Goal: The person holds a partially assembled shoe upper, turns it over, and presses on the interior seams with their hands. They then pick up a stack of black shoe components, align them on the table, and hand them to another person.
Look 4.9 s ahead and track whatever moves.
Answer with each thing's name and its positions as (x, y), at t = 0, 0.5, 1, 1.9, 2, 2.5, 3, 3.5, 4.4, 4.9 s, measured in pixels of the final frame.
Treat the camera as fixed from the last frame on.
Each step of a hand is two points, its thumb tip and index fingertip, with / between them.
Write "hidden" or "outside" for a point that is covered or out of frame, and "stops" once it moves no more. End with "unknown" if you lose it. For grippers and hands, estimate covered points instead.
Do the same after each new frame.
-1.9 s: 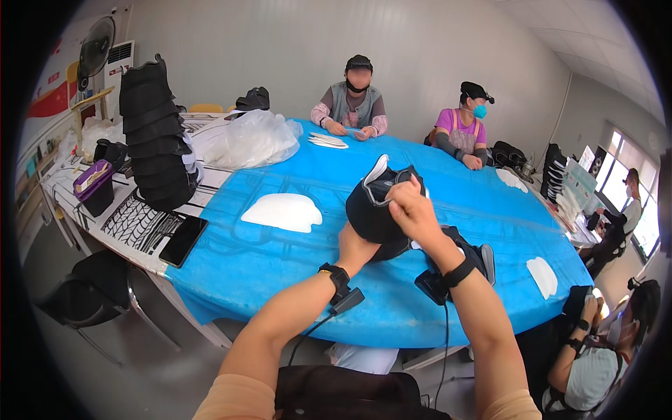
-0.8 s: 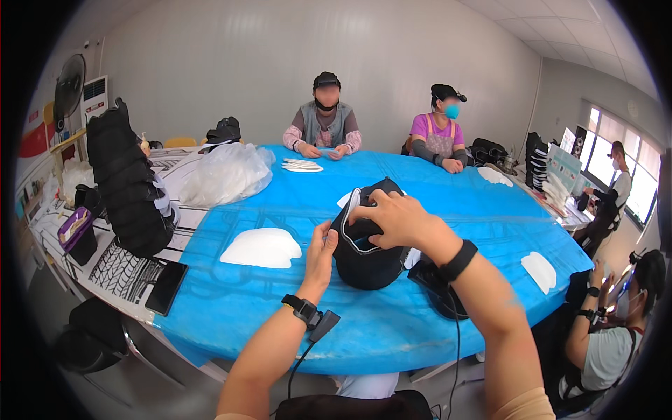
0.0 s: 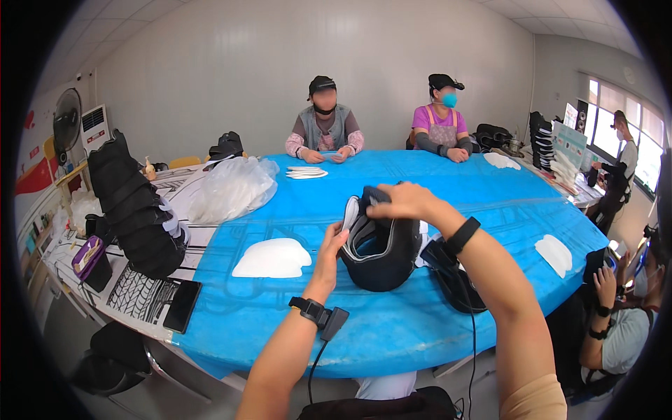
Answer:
short stack of black shoe uppers: (380, 241) (371, 243) (377, 233) (385, 248) (386, 249) (381, 255) (383, 252) (381, 242) (321, 222) (80, 109)
left hand: (343, 229)/(349, 220) (325, 225)/(341, 219) (328, 234)/(343, 225) (341, 239)/(350, 235) (347, 240)/(353, 233) (354, 229)/(348, 217) (357, 247)/(350, 229) (390, 274)/(339, 230) (309, 235)/(290, 222) (75, 132)/(41, 140)
right hand: (373, 208)/(382, 196) (359, 188)/(365, 191) (385, 160)/(385, 171) (404, 220)/(391, 200) (411, 224)/(398, 204) (364, 220)/(384, 214) (387, 212)/(392, 215) (409, 246)/(406, 243) (398, 317)/(396, 306) (395, 327)/(395, 312)

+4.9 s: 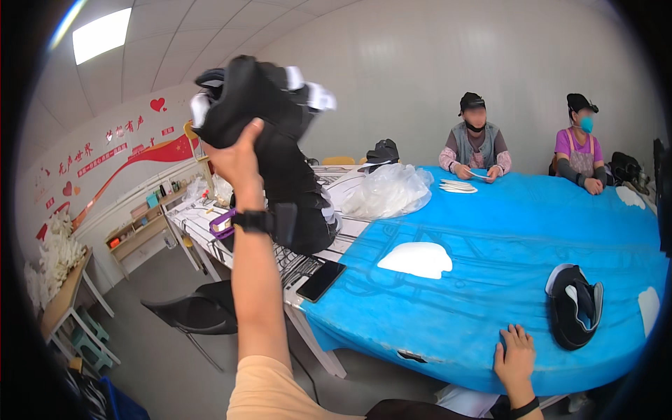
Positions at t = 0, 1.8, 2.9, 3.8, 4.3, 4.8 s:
short stack of black shoe uppers: (255, 103) (272, 117) (271, 133) (264, 131) (276, 132) (293, 134)
left hand: (252, 120)/(208, 120) (271, 101)/(256, 98) (264, 123)/(239, 128) (275, 99)/(254, 106) unknown
right hand: (500, 345)/(506, 331) (509, 356)/(513, 338) (505, 352)/(511, 341) (508, 350)/(517, 338) (498, 350)/(507, 333) (498, 349)/(506, 335)

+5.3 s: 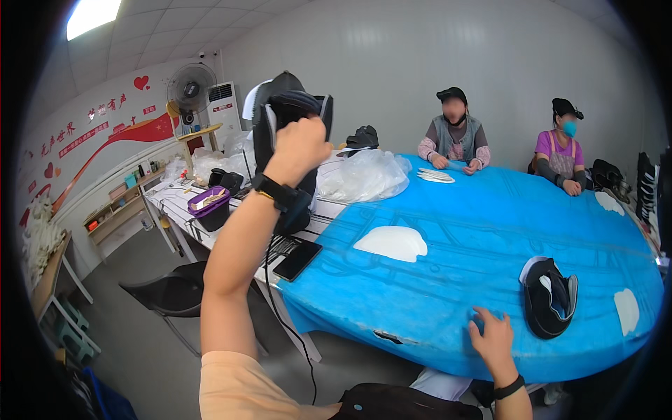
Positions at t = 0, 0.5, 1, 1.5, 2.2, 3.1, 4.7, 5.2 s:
short stack of black shoe uppers: (290, 113) (378, 150) (471, 240) (476, 245) (445, 237) (444, 237) (419, 232) (446, 216)
tall stack of black shoe uppers: (294, 199) (317, 195) (362, 207) (355, 218) (354, 220) (347, 215) (338, 210) (355, 203)
left hand: (325, 142)/(311, 128) (431, 196)/(414, 203) (321, 186)/(301, 176) (296, 199)/(279, 199) (288, 199)/(283, 212) (386, 233)/(374, 232) (284, 189)/(292, 194) (303, 184)/(312, 181)
right hand: (472, 324)/(477, 308) (389, 228)/(403, 190) (466, 272)/(489, 259) (484, 257)/(489, 256) (457, 270)/(458, 269) (459, 275)/(462, 274) (428, 266)/(431, 251) (459, 254)/(459, 230)

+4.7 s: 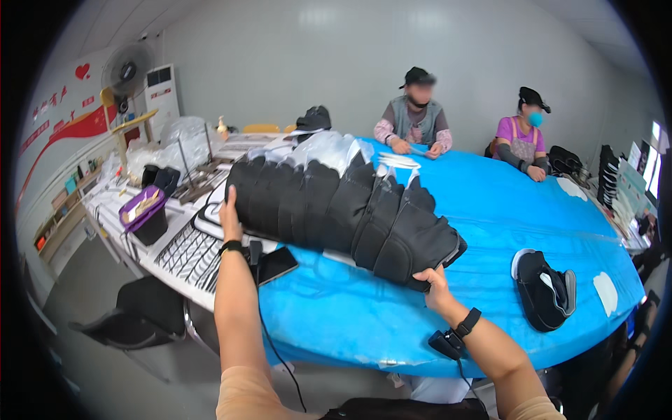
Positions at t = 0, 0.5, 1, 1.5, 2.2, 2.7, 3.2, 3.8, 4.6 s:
short stack of black shoe uppers: (410, 236) (435, 218) (503, 142) (483, 188) (481, 184) (494, 157) stops
tall stack of black shoe uppers: (294, 205) (316, 197) (361, 113) (408, 164) (404, 166) (442, 145) stops
black shoe upper with grey lining: (544, 290) (544, 290) (544, 290) (544, 290) (544, 290) (544, 290) (530, 340) (536, 331) (502, 395)
left hand: (229, 185)/(238, 190) (253, 178)/(263, 173) (275, 105)/(290, 93) (371, 168)/(370, 159) (366, 173)/(358, 170) (453, 212)/(450, 200) (496, 343)/(536, 342) (504, 329)/(529, 314) (454, 402)/(462, 395)
right hand: (417, 272)/(416, 253) (450, 255)/(443, 227) (528, 180)/(526, 151) (492, 190)/(492, 191) (493, 192)/(493, 195) (574, 260)/(560, 244) (573, 223)/(560, 214) (588, 337)/(590, 329) (541, 395)/(544, 377)

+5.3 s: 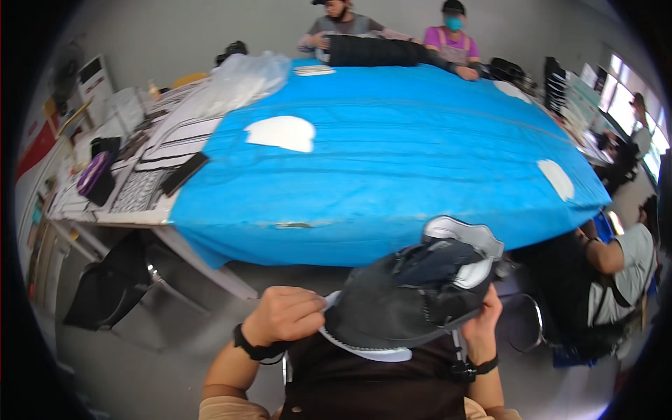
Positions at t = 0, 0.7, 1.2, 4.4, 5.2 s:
black shoe upper with grey lining: (412, 294) (428, 280) (374, 288) (400, 310) (400, 310)
left hand: (321, 314)/(311, 314) (387, 330)/(333, 333) (310, 258)/(299, 255) (283, 236)/(278, 218) (391, 321)/(389, 310)
right hand: (477, 296)/(473, 268) (469, 286)/(488, 263) (468, 262)/(489, 265) (400, 275)/(399, 274) (449, 299)/(422, 293)

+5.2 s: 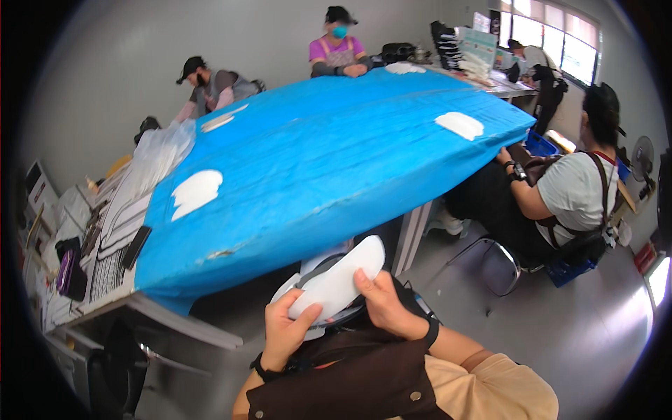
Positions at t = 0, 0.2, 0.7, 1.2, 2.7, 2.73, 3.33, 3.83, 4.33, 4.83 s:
black shoe upper with grey lining: (315, 277) (315, 277) (315, 277) (315, 277) (315, 277) (315, 277) (313, 311) (304, 322) (311, 325) (300, 319)
white heel stiffener insert: (338, 279) (343, 284) (363, 326) (327, 302) (321, 272) (319, 270) (314, 253) (339, 288) (349, 288) (348, 287)
left hand: (321, 303)/(318, 295) (327, 305)/(327, 300) (371, 350)/(354, 321) (350, 318)/(308, 279) (329, 285)/(303, 273) (328, 282)/(302, 270) (322, 267)/(303, 250) (348, 299)/(323, 294) (356, 297)/(332, 294) (356, 296)/(332, 295)
right hand: (361, 267)/(341, 272) (374, 250)/(362, 237) (337, 288)/(349, 305) (357, 268)/(326, 281) (372, 262)/(377, 245) (371, 267)/(376, 249) (389, 244)/(379, 250) (364, 261)/(356, 275) (368, 266)/(360, 277) (363, 265)/(352, 277)

